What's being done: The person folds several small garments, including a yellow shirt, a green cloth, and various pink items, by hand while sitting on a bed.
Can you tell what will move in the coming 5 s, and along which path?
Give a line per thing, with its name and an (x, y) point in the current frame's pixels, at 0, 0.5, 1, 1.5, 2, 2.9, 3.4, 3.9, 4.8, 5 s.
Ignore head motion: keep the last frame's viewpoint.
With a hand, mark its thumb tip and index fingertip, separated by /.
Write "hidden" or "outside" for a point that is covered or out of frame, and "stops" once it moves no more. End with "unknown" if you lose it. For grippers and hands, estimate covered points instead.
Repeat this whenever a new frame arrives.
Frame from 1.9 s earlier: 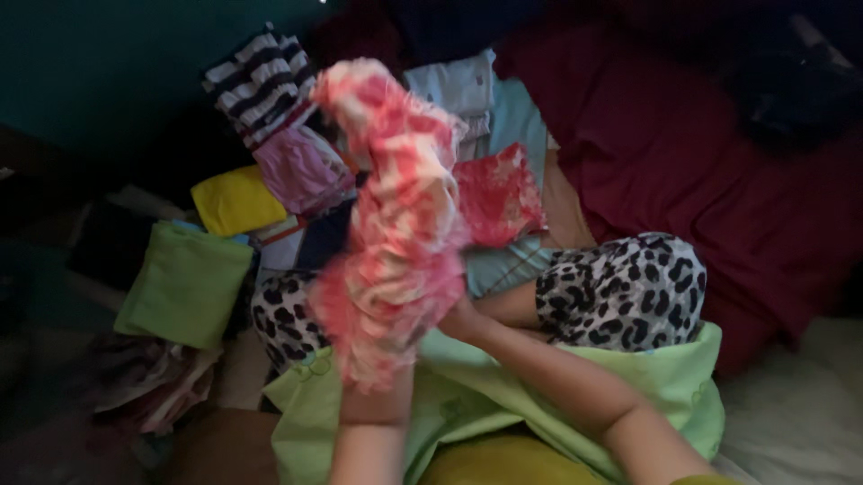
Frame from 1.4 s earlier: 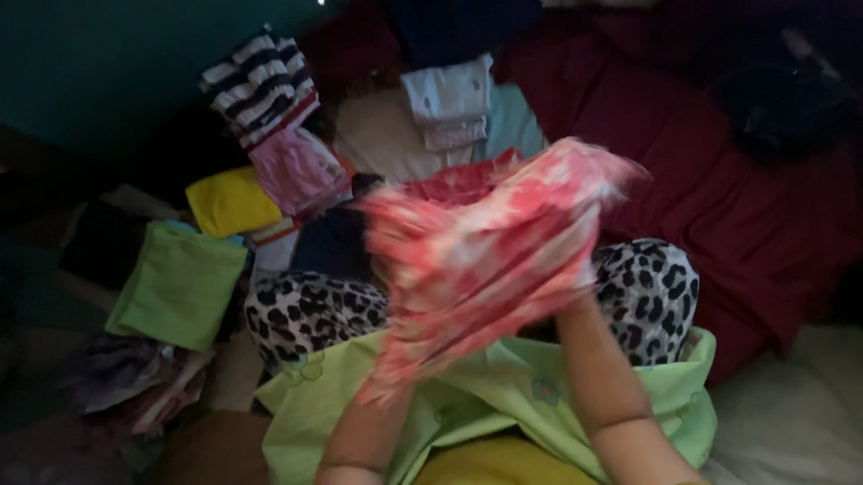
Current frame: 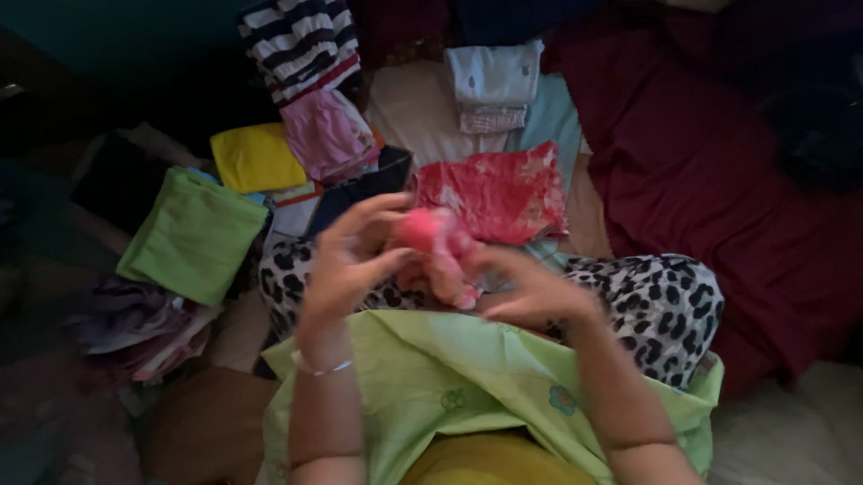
pink tie-dye shirt: (438, 253) (507, 245) (492, 210) (481, 212) (447, 210) (475, 74) (495, 162) (500, 189) (594, 92) (515, 151)
left hand: (406, 254)/(400, 201) (374, 156)/(368, 126) (464, 234)/(460, 231) (460, 259)/(459, 259) (393, 223)/(399, 212) (336, 11)/(336, 4) (400, 231)/(412, 222) (494, 259)/(493, 222) (404, 93)/(401, 91) (403, 206)/(404, 204)
right hand: (487, 308)/(473, 259) (583, 228)/(568, 236) (574, 191)/(572, 180) (549, 149)/(549, 145) (571, 190)/(560, 170) (743, 13)/outside (624, 259)/(621, 239) (605, 273)/(613, 260) (756, 167)/(748, 177) (651, 261)/(648, 248)

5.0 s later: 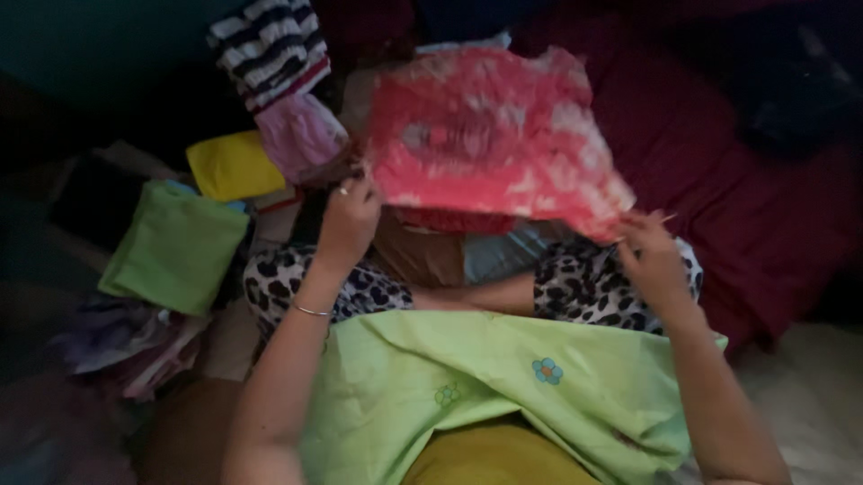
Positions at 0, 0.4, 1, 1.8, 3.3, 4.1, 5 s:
pink tie-dye shirt: (483, 137) (478, 165) (478, 162) (482, 159) (477, 167) (442, 171) (470, 168)
left hand: (376, 202)/(377, 199) (381, 200)/(383, 198) (377, 173)/(377, 163) (557, 154)/(558, 146) (414, 172)/(421, 163) (453, 142)/(478, 148) (440, 153)/(450, 149)
right hand: (626, 237)/(623, 225) (589, 201)/(589, 197) (584, 171)/(580, 175) (593, 163)/(584, 159) (583, 167)/(580, 156) (504, 169)/(497, 156) (518, 162)/(524, 145)

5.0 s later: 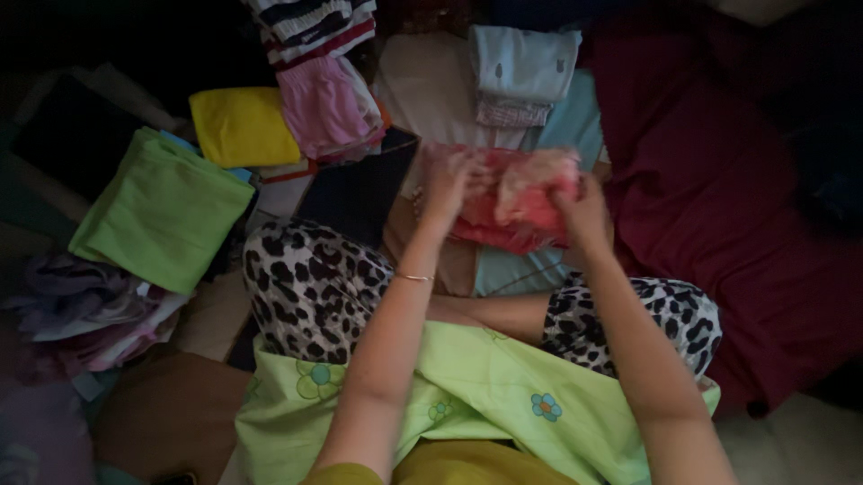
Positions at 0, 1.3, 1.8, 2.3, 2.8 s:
pink tie-dye shirt: (502, 186) (504, 194) (499, 192) (535, 189) (530, 192)
folded pink tie-dye shorts: (504, 236) hidden (507, 243) (541, 201) (532, 203)
left hand: (474, 163)/(483, 160) (447, 183)/(428, 168) (436, 178)/(423, 171) (558, 196)/(547, 164) (498, 185)/(490, 173)
right hand: (555, 192)/(564, 175) (552, 180)/(558, 163) (546, 192)/(540, 185) (555, 187)/(549, 178) (555, 205)/(550, 194)

